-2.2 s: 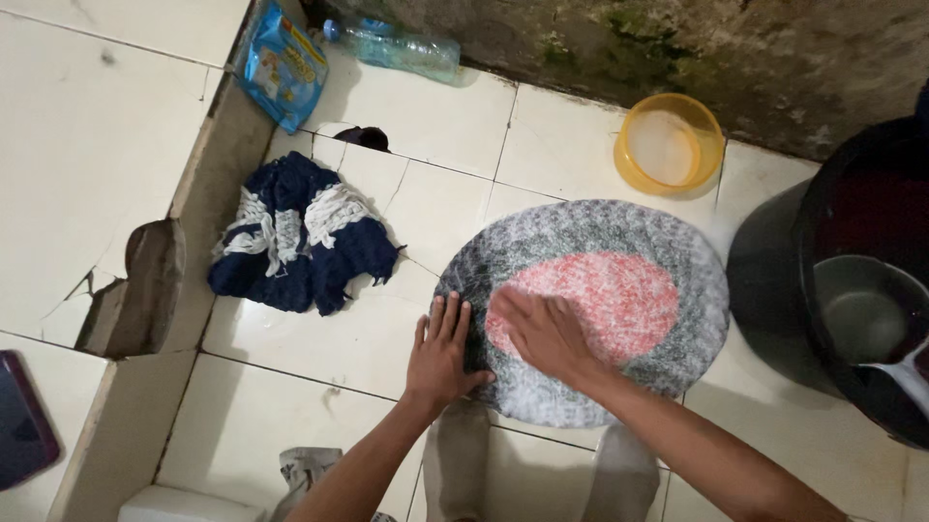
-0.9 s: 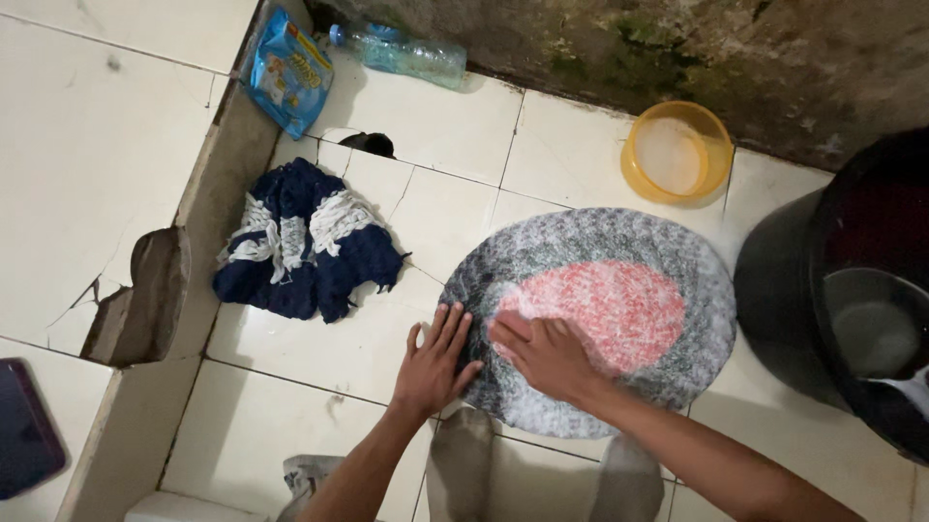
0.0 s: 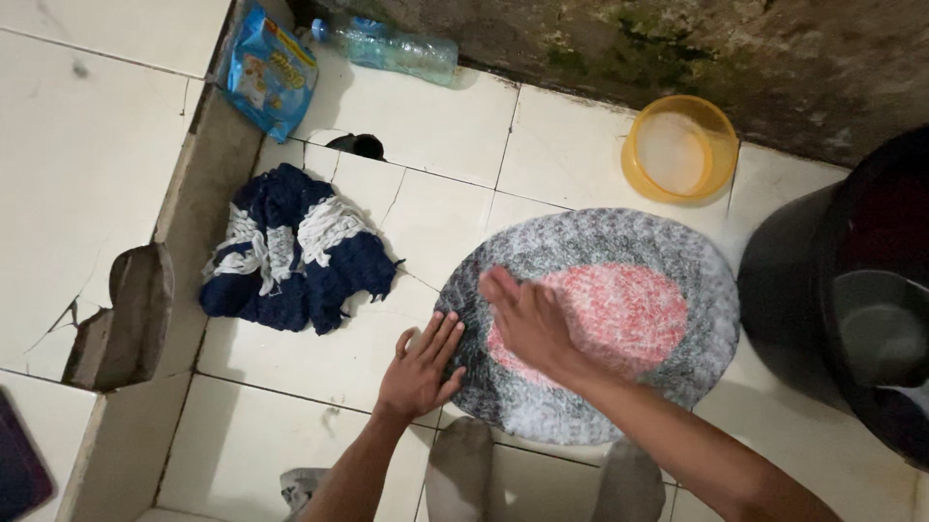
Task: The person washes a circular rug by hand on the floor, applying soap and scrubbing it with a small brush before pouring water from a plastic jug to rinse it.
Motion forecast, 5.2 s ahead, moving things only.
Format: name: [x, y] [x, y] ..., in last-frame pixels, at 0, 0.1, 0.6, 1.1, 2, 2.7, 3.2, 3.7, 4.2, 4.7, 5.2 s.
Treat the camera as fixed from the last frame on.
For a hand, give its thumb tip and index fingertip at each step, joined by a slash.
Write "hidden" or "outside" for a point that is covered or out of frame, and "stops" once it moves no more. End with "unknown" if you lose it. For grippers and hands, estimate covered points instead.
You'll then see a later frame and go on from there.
small pink scrub brush: [501, 284] [502, 310] [494, 292] [487, 271] [495, 252] [502, 305] [497, 360] [502, 389] [507, 399] [504, 374] [512, 340]
left hand: [461, 369]/[457, 324] [460, 370]/[457, 324] [460, 369]/[456, 324] [458, 370]/[455, 323] [458, 367]/[454, 322] [457, 368]/[447, 329] [461, 387]/[446, 338] [458, 384]/[446, 339] [463, 408]/[444, 337] [467, 405]/[433, 341] [453, 384]/[427, 329]
right hand: [496, 312]/[485, 278] [500, 340]/[485, 309] [493, 324]/[478, 294] [488, 294]/[475, 269] [499, 278]/[484, 249] [495, 328]/[478, 300] [497, 386]/[478, 360] [507, 410]/[482, 390] [518, 417]/[488, 404] [498, 398]/[485, 376] [510, 376]/[494, 343]

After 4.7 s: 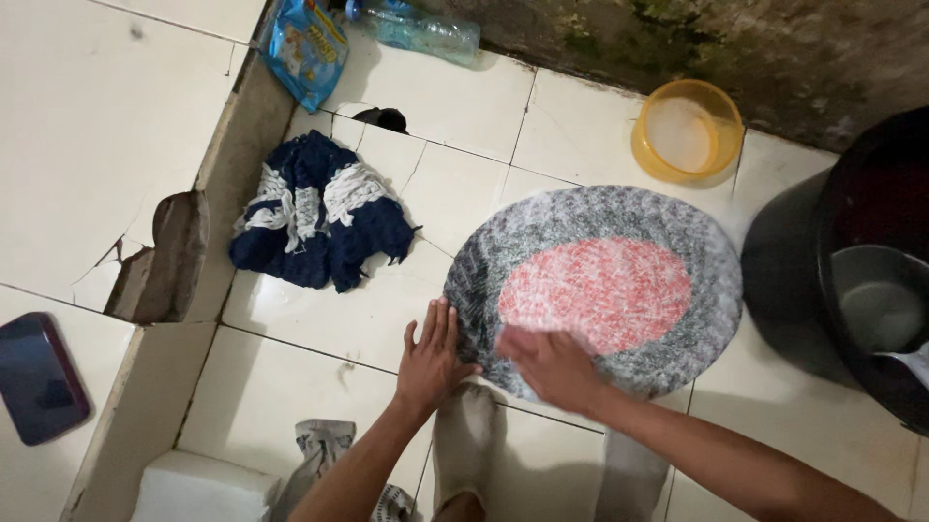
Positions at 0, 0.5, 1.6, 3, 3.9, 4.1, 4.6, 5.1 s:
small pink scrub brush: [517, 341] [526, 311] [512, 274] [498, 316] [488, 206] [492, 251] [488, 213] [485, 264]
left hand: [481, 370]/[450, 308] [467, 350]/[445, 298] [465, 349]/[443, 299] [458, 332]/[450, 288] [458, 334]/[457, 284] [458, 334]/[456, 285] [457, 330]/[450, 290] [460, 327]/[435, 286]
right hand: [511, 363]/[499, 342] [522, 344]/[508, 313] [507, 300]/[495, 277] [504, 339]/[478, 315] [482, 230]/[472, 194] [488, 276]/[476, 242] [482, 241]/[471, 206] [488, 288]/[475, 263]

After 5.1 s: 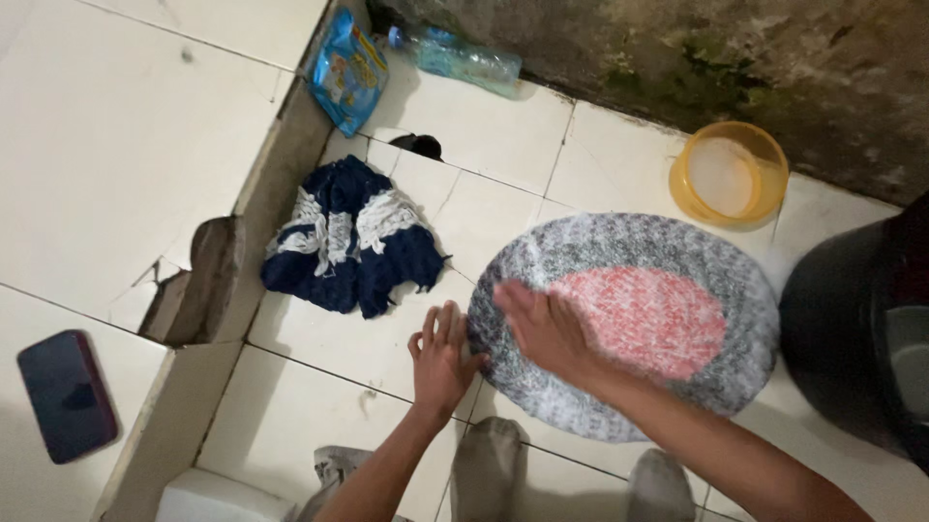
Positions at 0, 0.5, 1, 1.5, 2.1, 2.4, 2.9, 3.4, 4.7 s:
small pink scrub brush: [514, 296] [499, 347] [492, 304] [491, 278] [527, 262] [485, 339] [511, 271] [556, 231] [536, 295]
left hand: [484, 358]/[462, 315] [479, 376]/[467, 319] [483, 375]/[441, 313] [484, 373]/[436, 313] [481, 375]/[435, 310] [477, 374]/[435, 309] [485, 370]/[456, 306] [478, 361]/[464, 310] [476, 332]/[465, 343]
right hand: [515, 321]/[503, 294] [504, 376]/[484, 349] [497, 327]/[477, 298] [490, 302]/[475, 272] [516, 282]/[498, 260] [488, 363]/[467, 343] [497, 265]/[501, 251] [552, 236]/[543, 235] [532, 305]/[530, 289]

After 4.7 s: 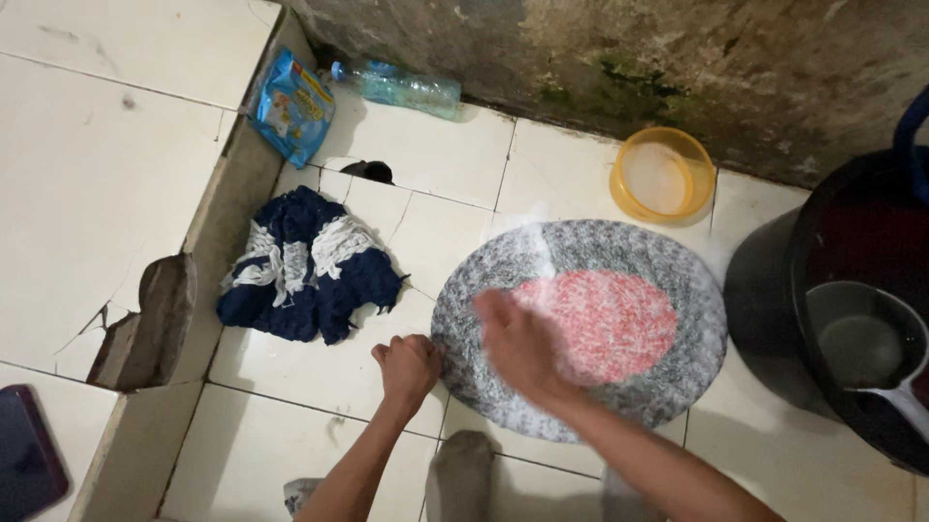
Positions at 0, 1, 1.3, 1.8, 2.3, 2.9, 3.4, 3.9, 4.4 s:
small pink scrub brush: [493, 307] [512, 342] [474, 368] [574, 330] [550, 356] [574, 376] [599, 377] [632, 402] [599, 415]
left hand: [441, 350]/[430, 362] [438, 352]/[431, 361] [432, 354]/[432, 360] [458, 359]/[442, 368] [471, 394]/[455, 410] [484, 398]/[464, 410] [475, 399]/[455, 410] [491, 416]/[470, 409] [551, 433]/[556, 421]
right hand: [490, 318]/[487, 302] [500, 359]/[495, 347] [473, 387]/[464, 353] [553, 353]/[552, 317] [535, 378]/[538, 342] [561, 405]/[559, 376] [590, 404]/[588, 371] [642, 430]/[630, 392] [593, 442]/[583, 411]

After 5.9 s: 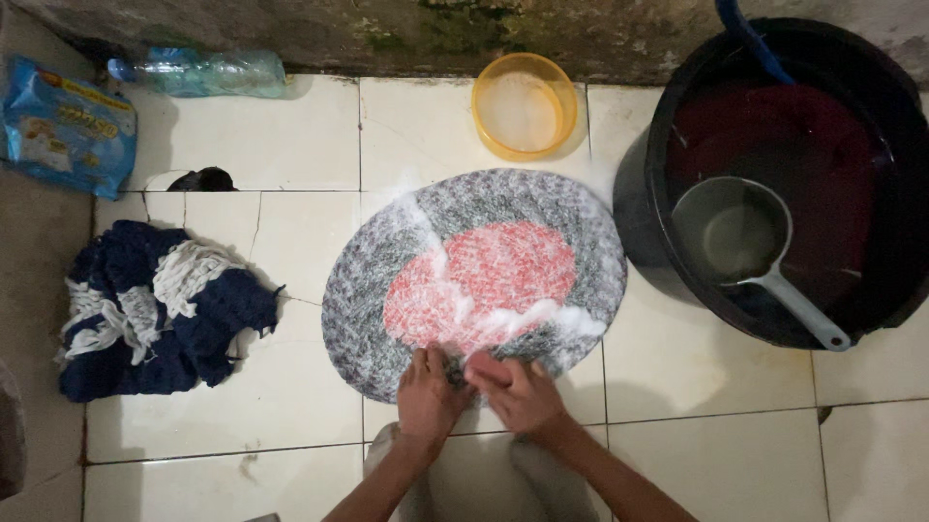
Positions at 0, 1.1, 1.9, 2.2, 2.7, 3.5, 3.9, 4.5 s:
small pink scrub brush: [488, 370] [469, 315] [504, 250] [442, 292] [477, 246] [481, 220] [437, 249] [446, 206]
left hand: [474, 383]/[439, 349] [456, 372]/[421, 319] [458, 371]/[415, 319] [453, 372]/[414, 323] [439, 344]/[409, 328] [427, 342]/[396, 295] [431, 340]/[392, 285] [431, 342]/[374, 275]
right hand: [489, 399]/[470, 373] [462, 344]/[454, 321] [494, 279]/[488, 247] [441, 316]/[419, 289] [471, 276]/[462, 243] [468, 236]/[469, 211] [436, 275]/[421, 250] [439, 224]/[445, 230]

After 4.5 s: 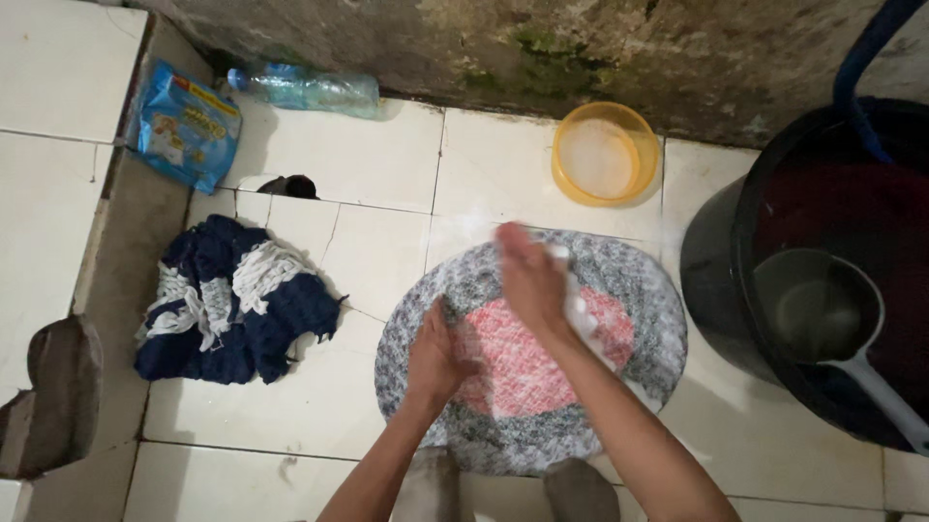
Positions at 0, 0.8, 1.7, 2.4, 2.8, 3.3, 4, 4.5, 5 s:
small pink scrub brush: [514, 241] [548, 251] [619, 251] [625, 282] [606, 308] [625, 310] [517, 377] [539, 363] [576, 360]
left hand: [480, 370]/[436, 296] [473, 351]/[488, 301] [471, 341]/[499, 298] [472, 345]/[499, 306] [480, 364]/[495, 319] [526, 394]/[488, 332] [487, 375]/[467, 329] [474, 379]/[481, 340] [522, 400]/[496, 353]
right hand: [506, 257]/[508, 263] [535, 264]/[546, 232] [599, 265]/[605, 234] [607, 303]/[617, 269] [587, 331]/[591, 300] [605, 329]/[618, 297] [509, 402]/[497, 368] [544, 365]/[538, 355] [565, 386]/[555, 348]

